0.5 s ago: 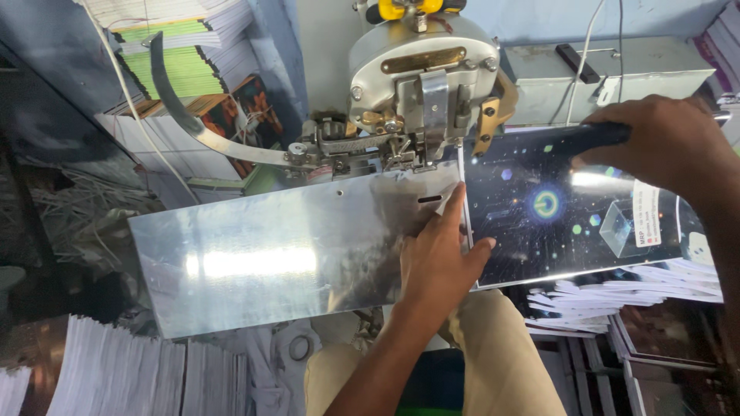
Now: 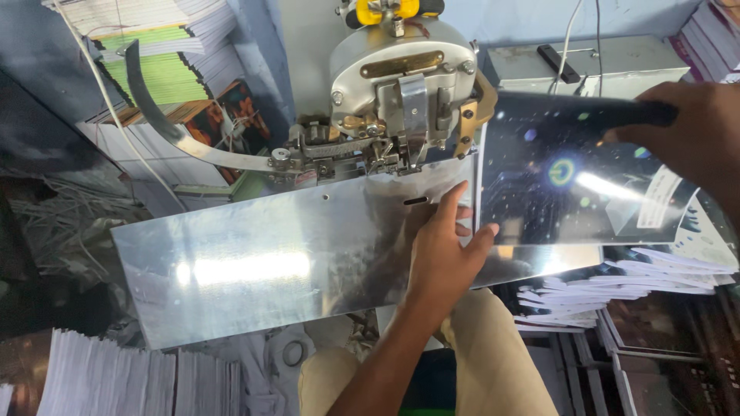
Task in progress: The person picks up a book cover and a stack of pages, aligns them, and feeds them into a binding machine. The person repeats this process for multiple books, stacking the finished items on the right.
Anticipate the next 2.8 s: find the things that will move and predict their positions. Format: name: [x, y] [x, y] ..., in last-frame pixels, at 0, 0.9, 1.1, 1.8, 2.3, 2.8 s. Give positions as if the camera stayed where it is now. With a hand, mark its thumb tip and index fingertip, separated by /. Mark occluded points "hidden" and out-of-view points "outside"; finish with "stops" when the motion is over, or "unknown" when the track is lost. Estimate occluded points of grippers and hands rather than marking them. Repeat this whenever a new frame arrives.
dark blue and white book with a futuristic face cover: [587, 171] [629, 68] [590, 114] [613, 147] [595, 148] [585, 147]
left hand: [492, 231]/[462, 182] [498, 229]/[469, 186] [498, 230]/[471, 189] [507, 228]/[482, 204] [498, 170]/[512, 191] [510, 180]/[516, 201]
right hand: [615, 136]/[635, 120] [671, 82]/[675, 88] [639, 115]/[653, 117] [581, 178]/[570, 161] [513, 196]/[527, 163] [510, 206]/[522, 165]

